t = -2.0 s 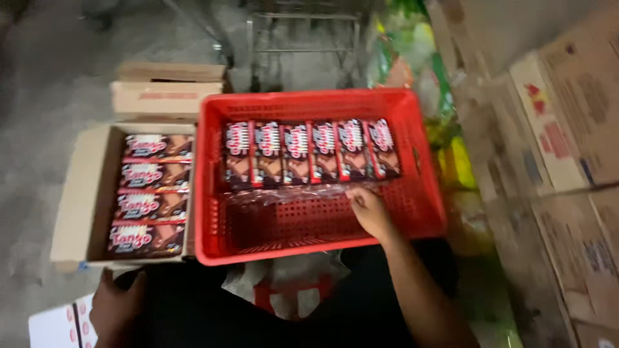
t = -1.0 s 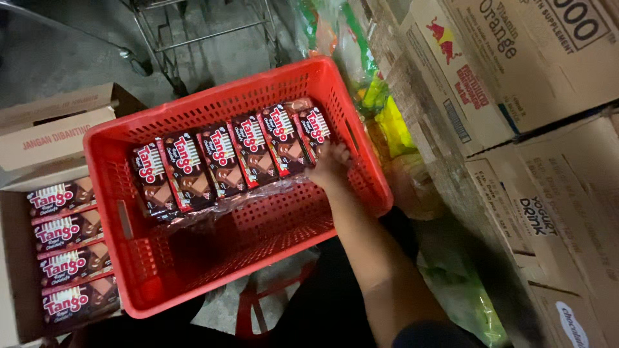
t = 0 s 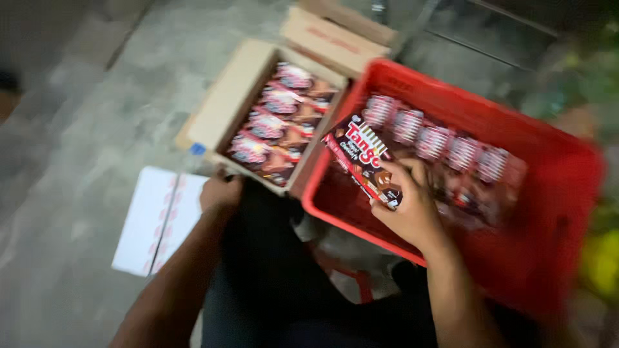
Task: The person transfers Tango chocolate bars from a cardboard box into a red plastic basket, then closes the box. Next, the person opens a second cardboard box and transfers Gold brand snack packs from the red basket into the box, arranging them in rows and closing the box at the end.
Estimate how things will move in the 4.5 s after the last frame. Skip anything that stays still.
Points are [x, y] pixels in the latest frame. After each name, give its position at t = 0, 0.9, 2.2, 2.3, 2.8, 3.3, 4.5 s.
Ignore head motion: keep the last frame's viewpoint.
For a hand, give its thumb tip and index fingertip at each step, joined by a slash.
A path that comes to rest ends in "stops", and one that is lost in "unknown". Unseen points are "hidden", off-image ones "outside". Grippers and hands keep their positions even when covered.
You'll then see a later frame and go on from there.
Tango chocolate wafer pack: [365, 160] [260, 157] stops
Tango chocolate wafer pack: [402, 140] [402, 140] [402, 140] [402, 140] [401, 138] [404, 144] [290, 113]
left hand: [241, 180]/[225, 173] [226, 183]/[217, 167] [229, 181]/[222, 173] [230, 179]/[221, 172] [241, 175]/[231, 162] [238, 175]/[226, 164] [236, 173]/[227, 165]
right hand: [374, 210]/[379, 167] [285, 183]/[265, 164] [286, 178]/[277, 170] [331, 173]/[323, 168] [390, 170]/[398, 155] [372, 182]/[392, 160] [292, 152]/[292, 114]

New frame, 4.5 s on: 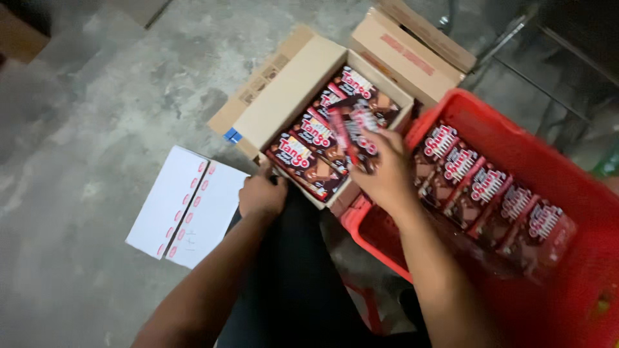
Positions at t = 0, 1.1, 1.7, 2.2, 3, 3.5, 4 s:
Tango chocolate wafer pack: [358, 133] [324, 139] stops
Tango chocolate wafer pack: [432, 155] [432, 155] [432, 155] [432, 155] [432, 155] [428, 163] [423, 175]
right hand: [353, 177]/[363, 137] [309, 159]/[316, 130] [308, 159]/[329, 133] [320, 175]/[314, 162] [426, 194]/[436, 181] [400, 209]/[407, 178] [398, 203]/[431, 191]

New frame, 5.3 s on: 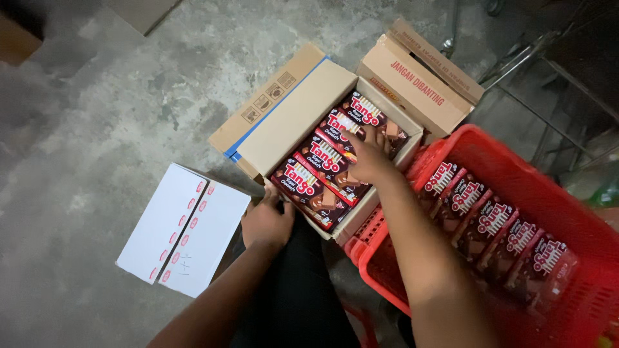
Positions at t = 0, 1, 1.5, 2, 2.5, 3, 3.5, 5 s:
Tango chocolate wafer pack: [536, 267] [536, 267] [536, 267] [536, 267] [536, 267] [536, 273] [536, 289] [373, 119]
left hand: [289, 206]/[277, 193] [289, 208]/[282, 206] [291, 209]/[280, 205] [285, 209]/[267, 205] [298, 194]/[272, 190] [295, 198]/[269, 193] [310, 208]/[278, 203] [291, 213]/[286, 217]
right hand: [352, 172]/[346, 137] [328, 172]/[340, 144] [350, 193]/[347, 170] [455, 299]/[448, 291] [528, 294]/[536, 288] [490, 298]/[513, 284] [501, 315]/[542, 295] [378, 152]/[378, 121]

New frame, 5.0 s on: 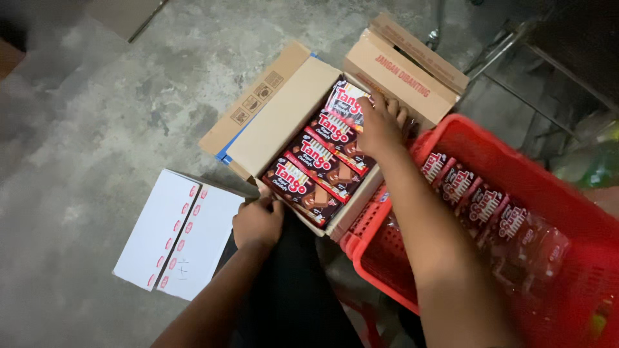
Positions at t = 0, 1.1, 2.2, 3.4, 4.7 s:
Tango chocolate wafer pack: [504, 232] [504, 232] [504, 232] [494, 230] [474, 218]
left hand: [278, 206]/[274, 211] [279, 205]/[277, 210] [281, 209]/[269, 217] [292, 201]/[271, 201] [269, 200]/[266, 196]
right hand: [361, 142]/[360, 110] [328, 148]/[348, 119] [418, 243]/[412, 238] [459, 261]/[481, 240] [451, 265]/[486, 237]

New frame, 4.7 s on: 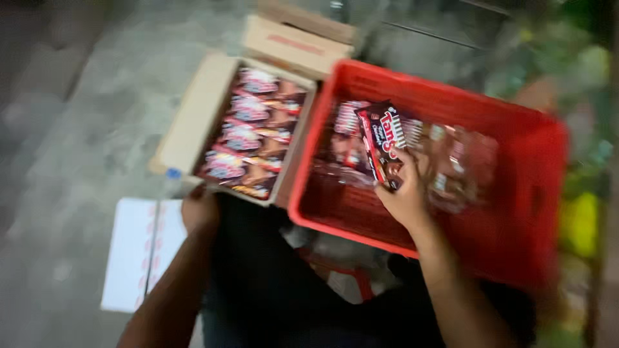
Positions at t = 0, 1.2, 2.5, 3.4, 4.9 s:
Tango chocolate wafer pack: [384, 143] [231, 168] [238, 173] stops
Tango chocolate wafer pack: [410, 138] [410, 138] [410, 138] [401, 144] [410, 155]
left hand: [208, 191]/[209, 190] [203, 198]/[203, 191] [209, 190]/[204, 196] [220, 191]/[219, 202] [218, 186]/[220, 206]
right hand: [377, 190]/[393, 154] [243, 196]/[230, 174] [360, 175]/[354, 166] [374, 179]/[389, 150] [392, 172]/[416, 157]

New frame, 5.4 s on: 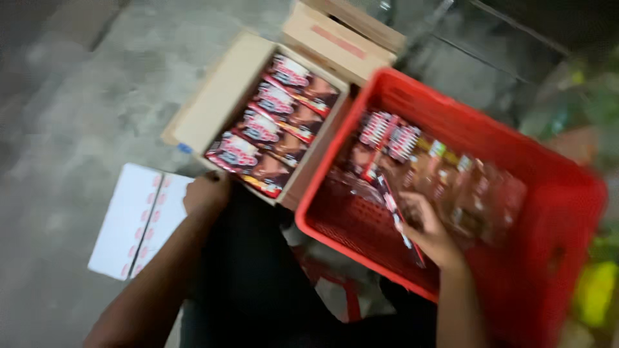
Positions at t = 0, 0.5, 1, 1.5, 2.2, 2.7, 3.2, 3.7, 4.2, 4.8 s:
Tango chocolate wafer pack: [399, 217] [305, 155] [270, 128] [268, 131] [269, 132] [275, 136] stops
Tango chocolate wafer pack: [397, 153] [397, 153] [397, 153] [397, 153] [397, 153] [397, 153] [397, 153] [397, 153] [397, 157] [425, 170]
left hand: [225, 176]/[218, 183] [212, 134]/[212, 127] [224, 137]/[227, 132] [223, 138]/[226, 133] [243, 141]/[225, 134] [254, 159]/[252, 125] [258, 136]/[263, 132] [351, 193]/[354, 187] [347, 189]/[345, 189] [350, 188]/[348, 186]
right hand: [395, 228]/[404, 194] [303, 185]/[309, 143] [269, 150]/[268, 118] [260, 149]/[259, 124] [251, 160]/[253, 133] [257, 174]/[263, 143] [320, 195]/[310, 186] [401, 192]/[402, 188] [383, 175]/[387, 175] [406, 188]/[435, 178]

